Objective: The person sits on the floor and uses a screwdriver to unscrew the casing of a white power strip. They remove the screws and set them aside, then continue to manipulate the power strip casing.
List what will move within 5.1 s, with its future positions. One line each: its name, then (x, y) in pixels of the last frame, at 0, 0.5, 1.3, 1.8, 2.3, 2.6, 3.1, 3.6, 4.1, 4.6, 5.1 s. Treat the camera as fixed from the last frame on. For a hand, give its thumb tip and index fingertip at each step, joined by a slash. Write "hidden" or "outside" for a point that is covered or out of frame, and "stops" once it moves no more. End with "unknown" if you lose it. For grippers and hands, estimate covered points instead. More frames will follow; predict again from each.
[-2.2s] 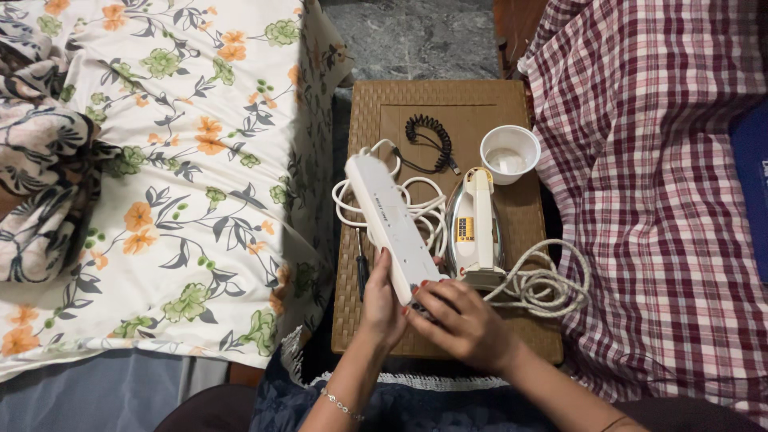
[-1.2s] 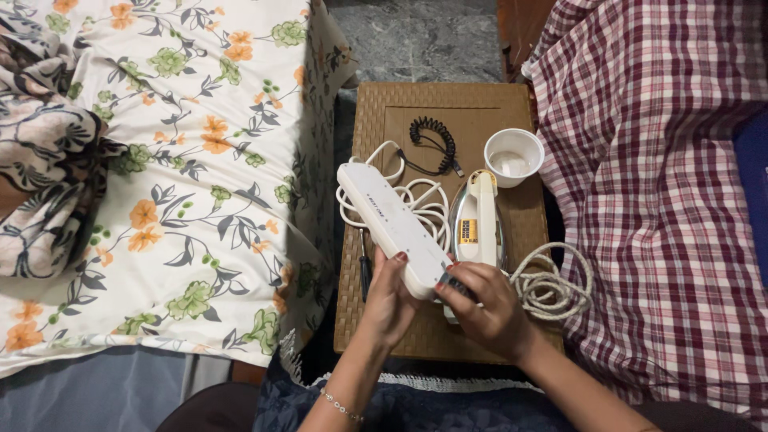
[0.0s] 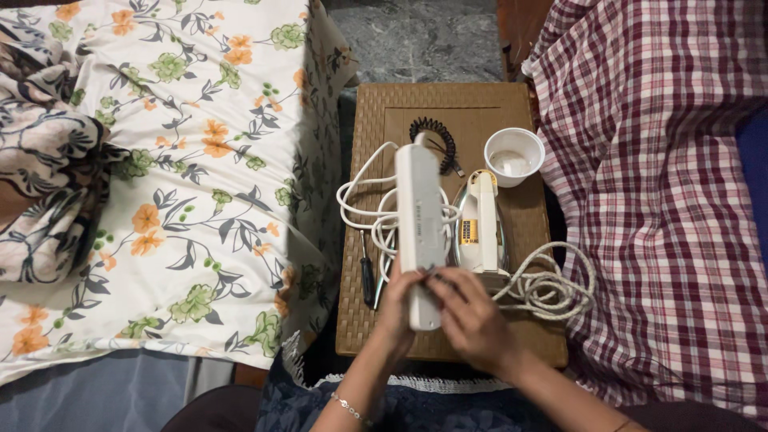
white power strip: (421, 236) (435, 238) (489, 251) (505, 262) (490, 253) (478, 257) (452, 246) (453, 247) (428, 241) (443, 246) (411, 233)
small dark patterned cloth: (432, 278) (442, 284) (531, 212) (567, 197) (539, 217) (504, 234) (454, 252) (470, 243) (424, 295) (457, 257) (417, 312)
left hand: (420, 278)/(420, 246) (412, 264)/(428, 259) (486, 329)/(469, 259) (469, 339)/(477, 270) (471, 328)/(469, 259) (471, 299)/(461, 255) (439, 277)/(440, 252) (438, 277)/(439, 252) (409, 264)/(428, 254) (430, 274)/(431, 248) (393, 258)/(428, 250)
right hand: (444, 300)/(431, 279) (444, 302)/(433, 281) (536, 225)/(535, 199) (558, 217)/(562, 186) (527, 230)/(536, 203) (502, 247)/(510, 219) (466, 278)/(452, 252) (480, 260)/(473, 232) (434, 313)/(426, 293) (472, 274)/(456, 248) (433, 340)/(411, 315)

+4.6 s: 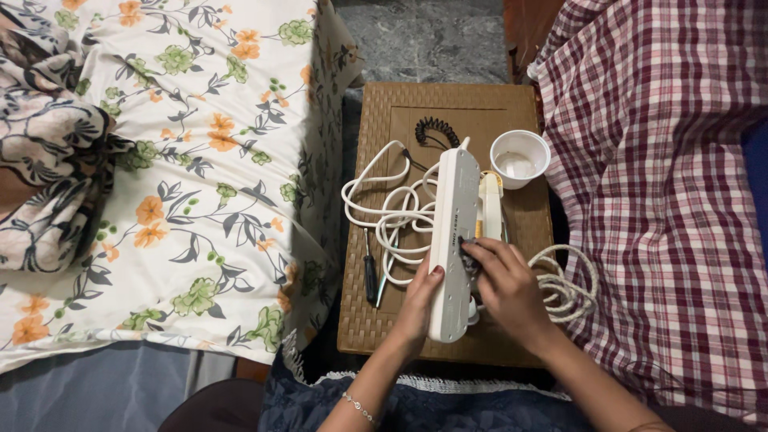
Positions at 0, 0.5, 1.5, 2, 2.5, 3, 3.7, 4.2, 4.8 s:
white power strip: (454, 245) (423, 230) (410, 230) (420, 229) (436, 237) (449, 242) (461, 252) (453, 247) (441, 240)
small dark patterned cloth: (468, 256) (428, 310) (448, 314) (437, 298) (424, 312) (440, 297) (456, 268) (432, 298) (442, 297)
left hand: (440, 272)/(440, 246) (403, 255)/(438, 248) (422, 250)/(420, 244) (428, 263)/(407, 231) (413, 254)/(416, 230) (422, 262)/(424, 238) (436, 275)/(438, 244) (436, 276)/(430, 241) (445, 278)/(417, 236)
right hand: (482, 274)/(468, 246) (442, 337)/(422, 312) (451, 328)/(436, 303) (447, 310)/(443, 283) (431, 340)/(416, 311) (440, 313)/(433, 284) (462, 286)/(456, 259) (440, 329)/(429, 304) (460, 313)/(458, 303)

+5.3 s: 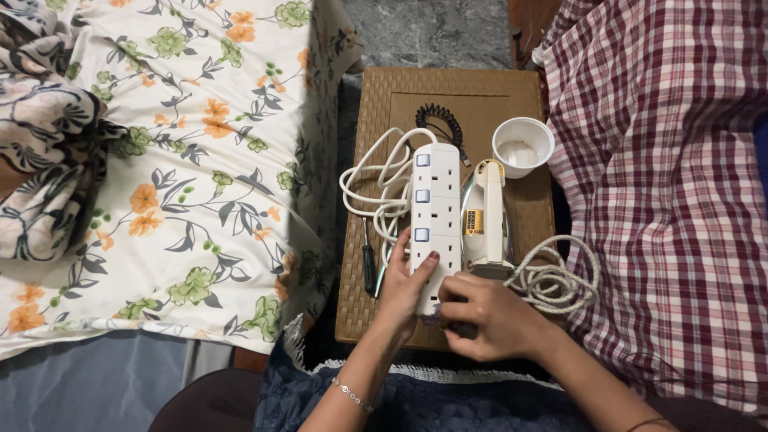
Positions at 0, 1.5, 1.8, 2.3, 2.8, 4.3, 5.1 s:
white power strip: (436, 232) (446, 236) (451, 237) (462, 244) (461, 256) (462, 264) (472, 274)
small dark patterned cloth: (449, 319) (463, 267) (464, 268) (469, 258) (462, 267) (486, 247) (488, 241)
left hand: (436, 258)/(414, 229) (447, 282)/(423, 232) (452, 290)/(426, 237) (464, 298)/(443, 242) (460, 303)/(442, 254) (461, 304)/(447, 261) (467, 318)/(456, 269)
right hand: (452, 335)/(452, 320) (471, 280)/(463, 263) (460, 286)/(448, 264) (467, 276)/(455, 257) (458, 285)/(450, 264) (480, 260)/(478, 244) (482, 254)/(482, 239)

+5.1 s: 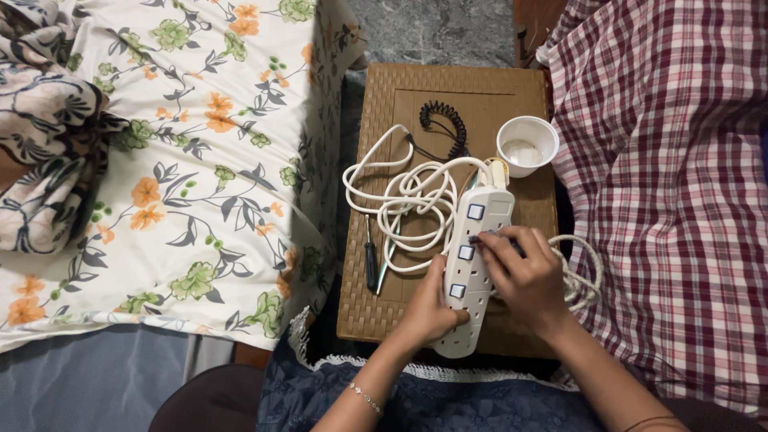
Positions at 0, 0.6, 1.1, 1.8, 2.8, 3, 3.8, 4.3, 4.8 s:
white power strip: (473, 271) (476, 276) (477, 278) (478, 285) (430, 234) (413, 225) (450, 245) (446, 238) (437, 242)
small dark patterned cloth: (490, 239) (503, 233) (515, 226) (515, 223) (465, 296) hidden hidden hidden hidden
black-handled screwdriver: (370, 252) (370, 252) (370, 252) (370, 252) (370, 252) (369, 252) (365, 251) (375, 265) (504, 298)
teal and white toothbrush: (385, 263) (385, 263) (385, 263) (385, 263) hidden hidden (380, 251) (390, 256) (488, 285)
left hand: (467, 316)/(457, 266) (468, 317)/(463, 272) (469, 323)/(467, 269) (463, 325)/(460, 279) (436, 269)/(407, 216) (416, 251)/(396, 207) (459, 260)/(439, 220) (450, 260)/(423, 221) (438, 259)/(420, 219)
right hand: (484, 252)/(483, 236) (495, 244)/(495, 229) (517, 230)/(521, 220) (514, 232)/(514, 218) (459, 274)/(453, 265) (425, 327)/(416, 305) (371, 284)/(371, 261) (392, 296)/(394, 268) (528, 306)/(531, 293)

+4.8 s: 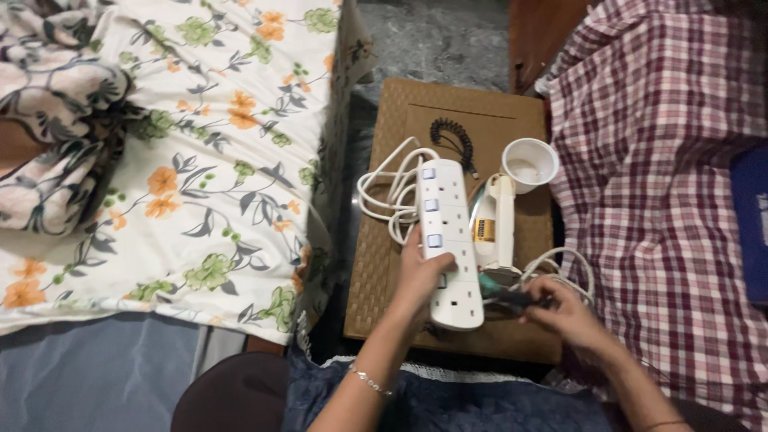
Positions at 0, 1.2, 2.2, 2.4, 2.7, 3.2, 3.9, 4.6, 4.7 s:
black-handled screwdriver: (509, 300) (516, 277) (487, 299) (492, 298) (504, 290) (569, 254) (522, 288) (514, 284) (510, 293)
teal and white toothbrush: (496, 287) (501, 278) (479, 302) (487, 304) (495, 305) stops
left hand: (451, 259)/(433, 221) (442, 256)/(421, 221) (442, 258)/(423, 222) (441, 261)/(423, 225) (444, 259)/(425, 233) (458, 275)/(447, 242) (460, 274)/(441, 240) (462, 286)/(441, 245) (462, 285)/(440, 244)
right hand: (526, 311)/(530, 298) (503, 284)/(515, 281) (484, 310)/(489, 304) (496, 311)/(496, 307) (502, 304)/(503, 293) (577, 244)/(567, 246) (511, 288)/(519, 293) (489, 294)/(491, 289) (484, 300)/(488, 290)

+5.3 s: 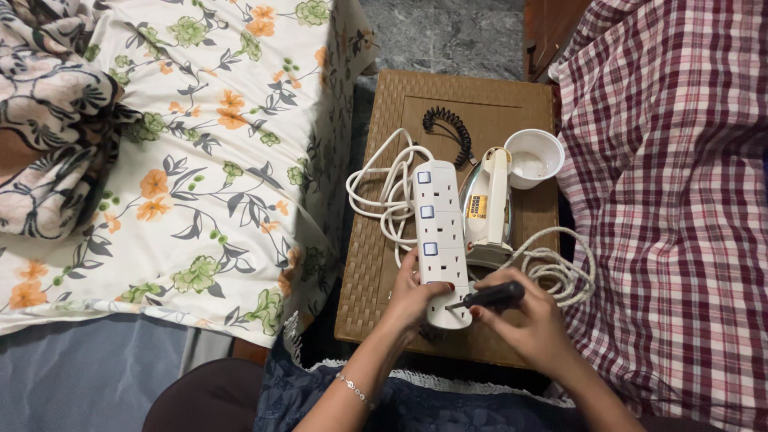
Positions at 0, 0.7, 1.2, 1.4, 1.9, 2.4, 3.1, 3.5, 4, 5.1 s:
black-handled screwdriver: (487, 296) (483, 304) (479, 305) (480, 301) (526, 284) (508, 289) (486, 307) (504, 285) (498, 292) (496, 298)
right hand: (479, 313)/(480, 292) (473, 321)/(473, 298) (471, 323)/(467, 299) (468, 318)/(470, 298) (510, 286)/(520, 278) (489, 293)/(507, 289) (468, 315)/(477, 299) (485, 290)/(491, 284) (480, 296)/(487, 289) (479, 305)/(483, 289)

